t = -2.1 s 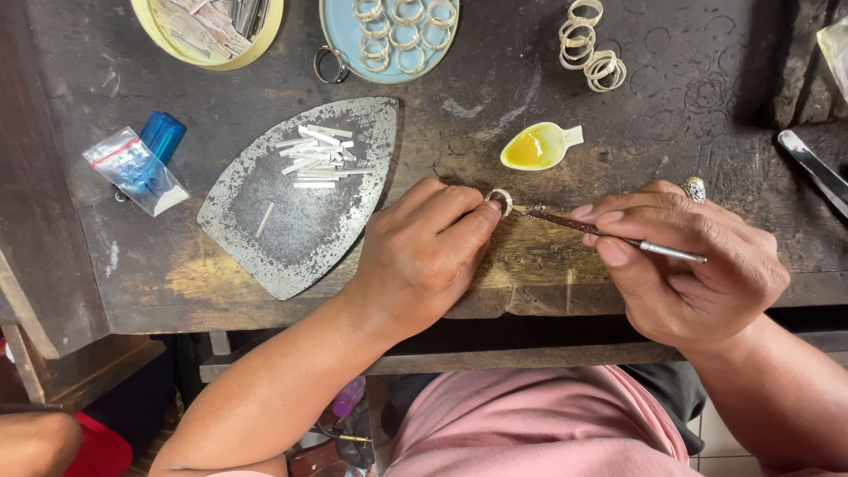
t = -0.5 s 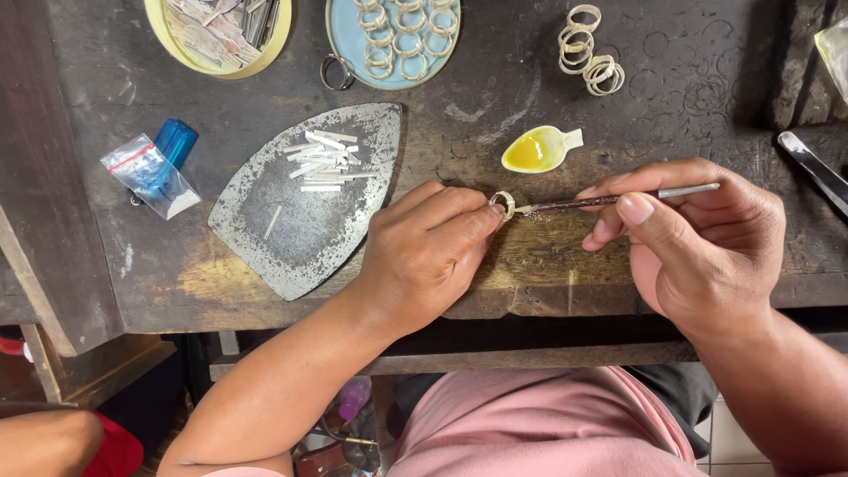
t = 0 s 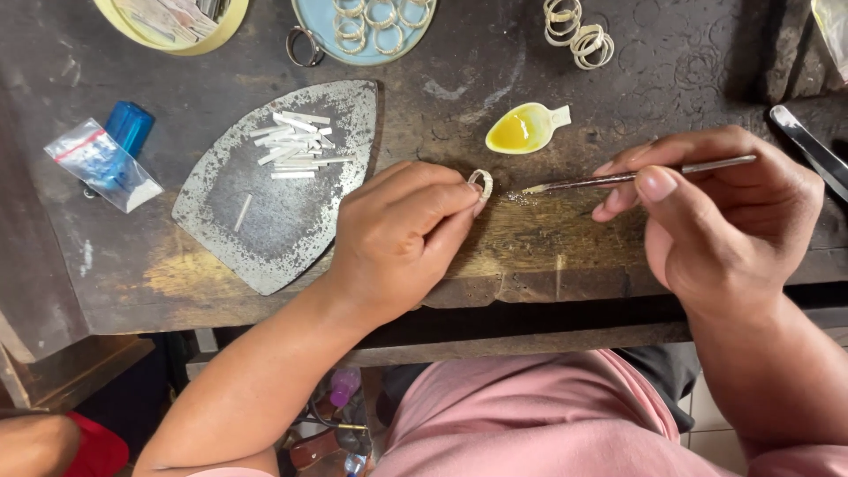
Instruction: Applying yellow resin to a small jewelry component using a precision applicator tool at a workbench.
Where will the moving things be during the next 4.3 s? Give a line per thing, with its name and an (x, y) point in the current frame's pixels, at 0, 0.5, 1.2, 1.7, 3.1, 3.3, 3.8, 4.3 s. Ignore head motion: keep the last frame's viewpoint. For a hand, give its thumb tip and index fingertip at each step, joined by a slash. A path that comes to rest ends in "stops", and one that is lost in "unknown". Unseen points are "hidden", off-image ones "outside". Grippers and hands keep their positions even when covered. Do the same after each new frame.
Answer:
small silver ring: (481, 184) (481, 189) (482, 194) (489, 200) stops
thin brown applicator brush with a silver end: (639, 175) (604, 177) (603, 180) (615, 176) (610, 182) stops
left hand: (477, 194)/(473, 202) (479, 199)/(473, 200) (483, 202)/(480, 209) (481, 207)/(487, 211) stops
right hand: (643, 173)/(648, 169) (599, 173)/(598, 175) (598, 179)/(597, 178) (631, 180)/(630, 204) (623, 186)/(609, 174) stops

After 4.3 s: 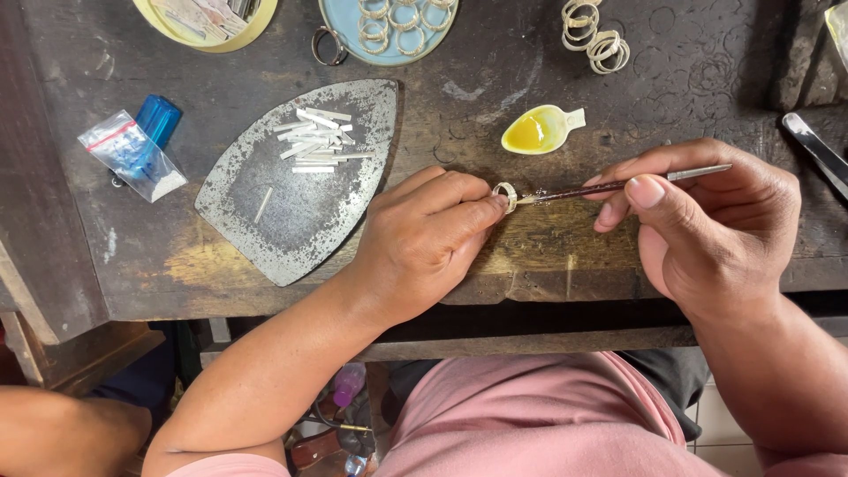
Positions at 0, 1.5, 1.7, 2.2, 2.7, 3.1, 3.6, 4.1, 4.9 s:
small silver ring: (505, 197) (505, 197) (504, 198) (493, 180) (490, 179) (491, 181) (496, 183) stops
thin brown applicator brush with a silver end: (624, 184) (624, 185) (630, 185) (623, 179) (610, 179) (605, 180) (623, 173) (615, 175) (616, 177)
left hand: (492, 201)/(503, 210) (492, 201)/(503, 209) (491, 201)/(504, 206) (490, 188)/(487, 195) (489, 185)/(485, 192) (489, 185)/(486, 195) (492, 188)/(493, 200) stops
right hand: (632, 186)/(624, 176) (629, 183)/(625, 177) (640, 183)/(635, 177) (616, 173)/(622, 173) (605, 181)/(610, 174) (597, 183)/(604, 172) (639, 179)/(626, 165) (625, 181)/(615, 168) (627, 181)/(618, 171)

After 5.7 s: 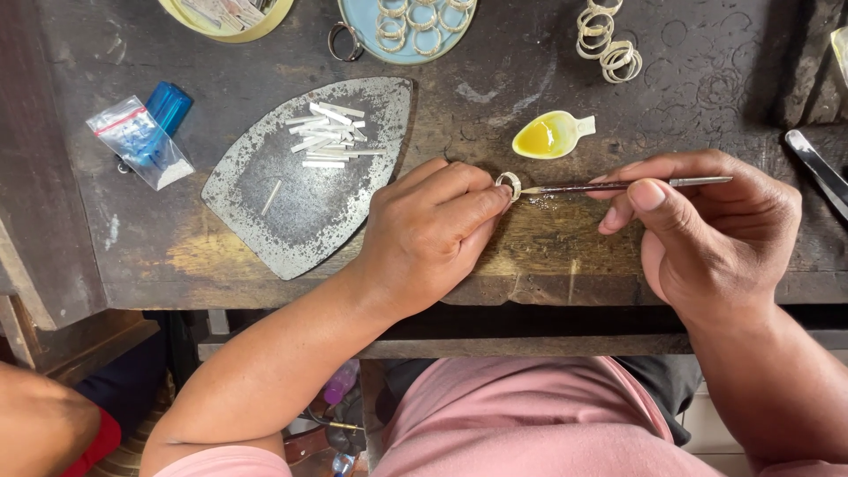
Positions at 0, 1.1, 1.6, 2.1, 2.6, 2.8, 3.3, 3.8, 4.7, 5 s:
thin brown applicator brush with a silver end: (627, 186) (626, 189) (630, 189) (633, 186) (611, 196) (622, 195) (627, 184) (625, 186) (625, 190) (633, 189)
right hand: (638, 190)/(632, 178) (640, 192)/(630, 180) (645, 190)/(635, 182) (634, 173)/(633, 179) (608, 191)/(607, 191) (617, 188)/(624, 186) (637, 192)/(629, 179) (631, 190)/(629, 177) (631, 192)/(627, 177) (642, 193)/(638, 180)

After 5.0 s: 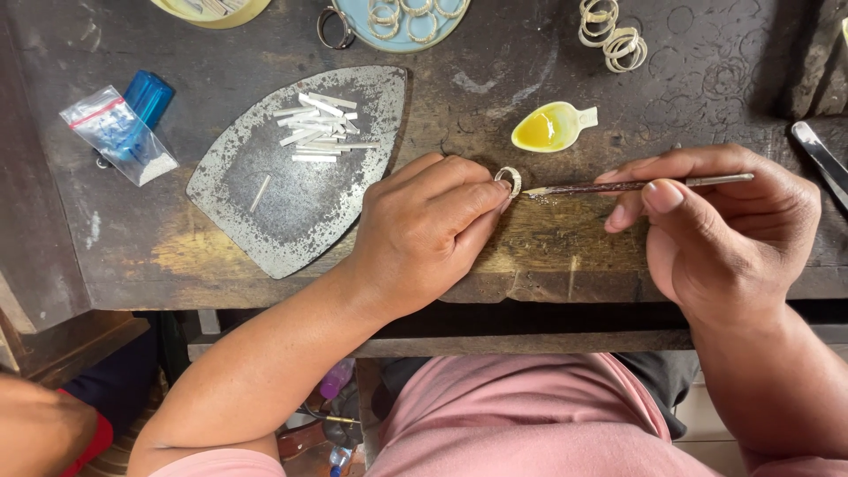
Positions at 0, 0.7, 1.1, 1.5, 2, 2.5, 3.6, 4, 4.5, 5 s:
small silver ring: (509, 183) (521, 210) (501, 188) (506, 171) (506, 178) (491, 180) (372, 124) outside outside outside
thin brown applicator brush with a silver end: (639, 184) (716, 141) (718, 138) (705, 146) (698, 149) (696, 148) (693, 151) (682, 167) (682, 176) (682, 176)
left hand: (502, 187)/(503, 196) (507, 225)/(507, 212) (490, 203)/(495, 181) (494, 192)/(496, 170) (498, 194)/(499, 188) (485, 181)/(498, 165) (370, 124)/(368, 90) outside outside outside
right hand: (648, 188)/(643, 174) (729, 131)/(718, 132) (732, 128)/(719, 133) (720, 134)/(711, 138) (717, 137)/(707, 140) (711, 137)/(707, 140) (699, 144)/(701, 151) (690, 154)/(665, 170) (694, 168)/(684, 164) (690, 162)/(676, 165)

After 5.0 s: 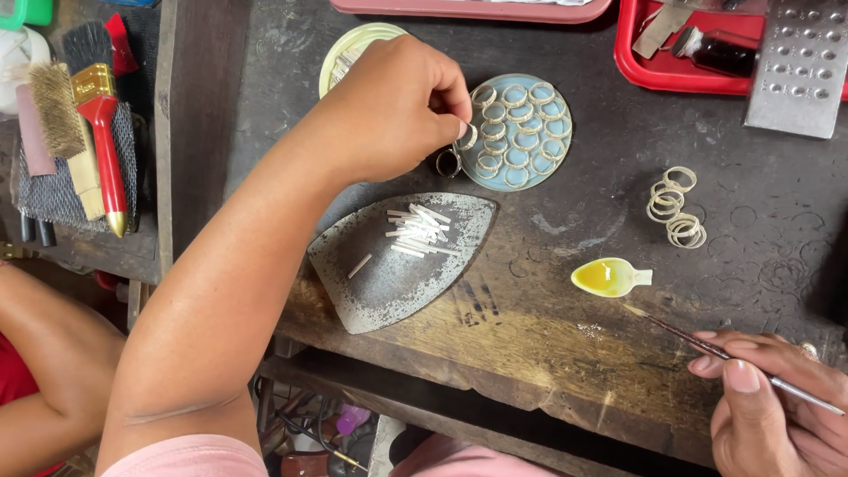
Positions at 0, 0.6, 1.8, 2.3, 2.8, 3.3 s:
small silver ring: (466, 136) (425, 169) (436, 168) stops
left hand: (447, 123)/(458, 137) (408, 162)/(419, 173) (423, 158)/(430, 167) (423, 156)/(430, 165) (423, 158)/(431, 162) (426, 162)/(430, 158)
right hand: (742, 350)/(730, 346) (740, 351)/(722, 349) (737, 355)/(725, 348) (735, 352)/(721, 350) (735, 350)/(719, 352) (735, 349)/(712, 352)

